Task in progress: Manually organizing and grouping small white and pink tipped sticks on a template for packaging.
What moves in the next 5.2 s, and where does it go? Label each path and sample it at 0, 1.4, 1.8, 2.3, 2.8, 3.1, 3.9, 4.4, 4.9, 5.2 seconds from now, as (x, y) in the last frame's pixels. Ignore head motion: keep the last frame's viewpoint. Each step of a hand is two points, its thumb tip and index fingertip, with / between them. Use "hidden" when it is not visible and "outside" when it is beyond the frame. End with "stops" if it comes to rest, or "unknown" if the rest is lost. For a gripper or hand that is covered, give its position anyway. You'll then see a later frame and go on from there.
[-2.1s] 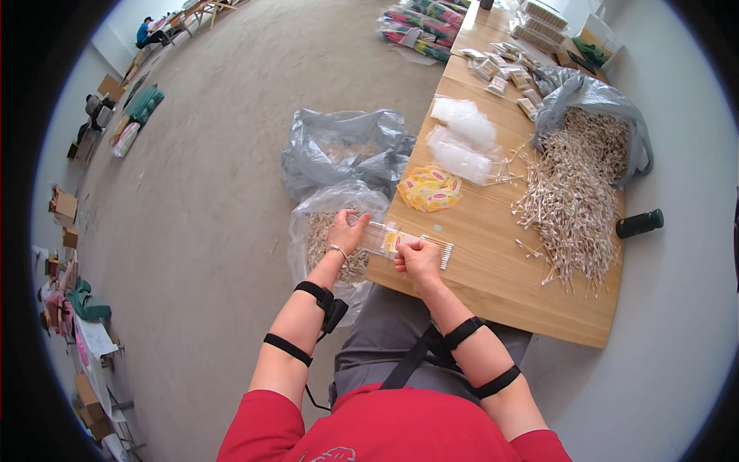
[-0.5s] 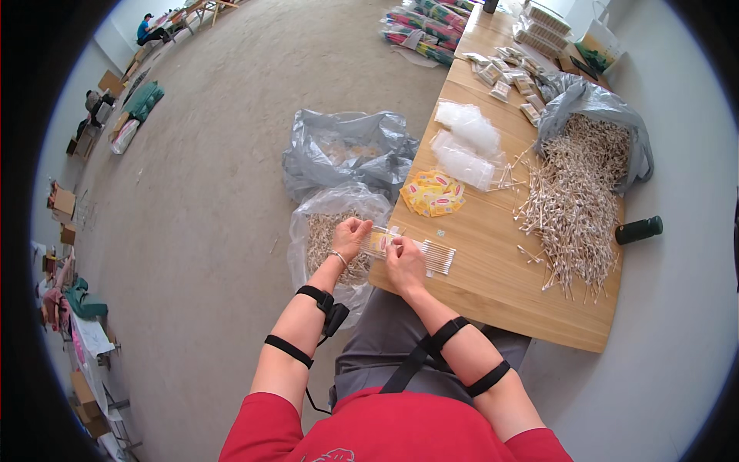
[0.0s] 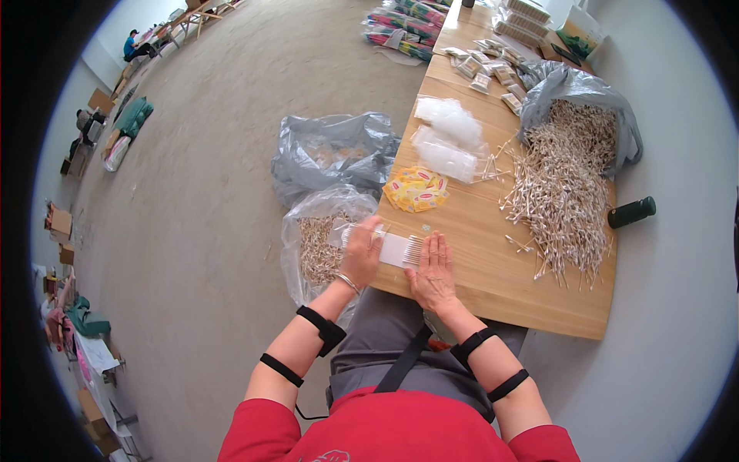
clear swab pouch with yellow label: (350, 236) (365, 240) (365, 240) (363, 242) (367, 241) (364, 240) stops
row of cotton swabs: (420, 252) (405, 252) (399, 250) (391, 248) (383, 246) (378, 244) (362, 239) (362, 242) hidden hidden
left hand: (380, 238)/(376, 218) (399, 239)/(403, 224) (348, 221)/(337, 205) (350, 223)/(353, 233) (354, 220)/(353, 233) (347, 218)/(357, 228) (339, 218)/(362, 218) (335, 217)/(353, 215) (349, 221)/(361, 219) (350, 218)/(361, 218)
right hand: (407, 270)/(429, 237) (392, 274)/(414, 243) (384, 274)/(410, 240) unknown

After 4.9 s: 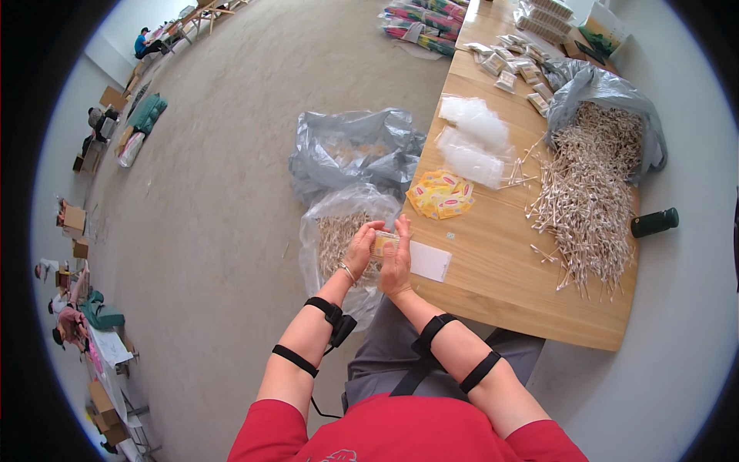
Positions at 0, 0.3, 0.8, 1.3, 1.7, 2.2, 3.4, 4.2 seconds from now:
left hand: (372, 226)/(384, 222) (372, 221)/(383, 221) (379, 229)/(374, 209) (470, 273)/(479, 252) (473, 272)/(481, 252) (473, 273)/(481, 257) (479, 255)/(489, 228) (476, 242)/(477, 239)
right hand: (391, 241)/(400, 219) (386, 249)/(398, 219) (529, 256)/(547, 241) (511, 263)/(518, 249) (533, 235)/(542, 222) (509, 187)/(516, 177) (496, 269)/(515, 252) (520, 255)/(525, 244)

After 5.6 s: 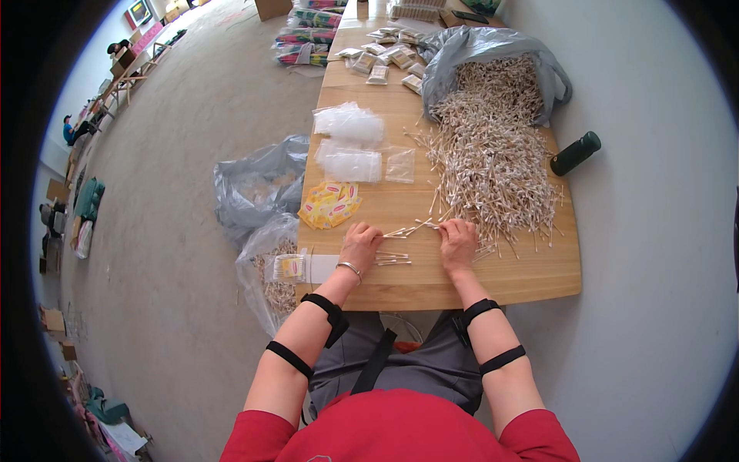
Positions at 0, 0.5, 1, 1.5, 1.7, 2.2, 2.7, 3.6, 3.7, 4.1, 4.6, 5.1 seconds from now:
second row of cotton swabs: (395, 248) (399, 251) (394, 253) (388, 257) (387, 258) (380, 258) (382, 260) (387, 259) (385, 258) (391, 256) stops
left hand: (380, 238)/(380, 235) (394, 263)/(393, 250) (389, 259)/(390, 253) (382, 265)/(375, 237) (382, 265)/(380, 239) (369, 256)/(367, 233) (367, 254)/(364, 232) (385, 264)/(378, 237) (382, 263)/(375, 236) (385, 265)/(381, 240) (380, 259)/(384, 238) (377, 248)/(380, 236)
right hand: (441, 230)/(442, 226) (425, 232)/(421, 229) (436, 230)/(435, 225) (405, 242)/(404, 234) (400, 249)/(398, 235) (374, 278)/(388, 241) (374, 278)/(386, 243) (401, 237)/(400, 236) (394, 243)/(390, 240) (420, 221)/(417, 218) (413, 242)/(405, 237) (405, 315)/(396, 288)

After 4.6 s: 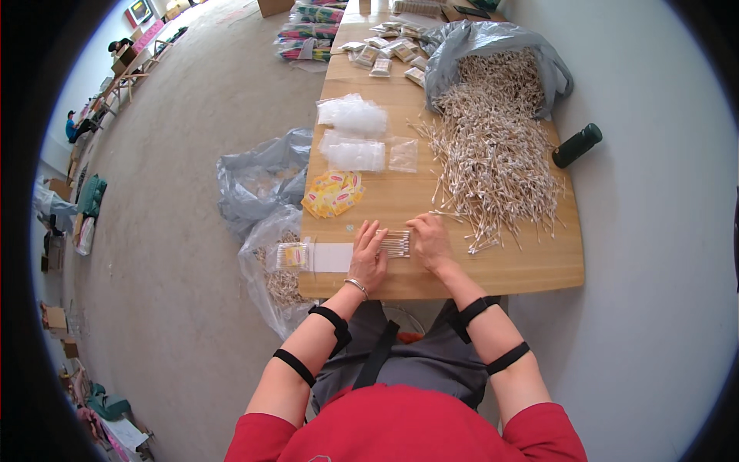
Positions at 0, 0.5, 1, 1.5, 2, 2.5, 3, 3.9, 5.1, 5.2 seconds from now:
second row of cotton swabs: (394, 244) (391, 243) (386, 243) (392, 243) (394, 245) (391, 245) (388, 248) (381, 250) stops
left hand: (380, 249)/(384, 228) (377, 239)/(380, 226) (378, 230)/(379, 227) (385, 244)/(387, 232) (392, 251)/(391, 232) (373, 242)/(370, 221) (359, 234)/(361, 220) (355, 234)/(361, 219) unknown
right hand: (413, 232)/(405, 227) (405, 306)/(396, 278) (385, 266)/(395, 229) (445, 227)/(443, 215) (438, 227)/(442, 219) (410, 224)/(411, 221) (409, 230)/(407, 220) (394, 237)/(392, 221) (369, 279)/(387, 237) unknown

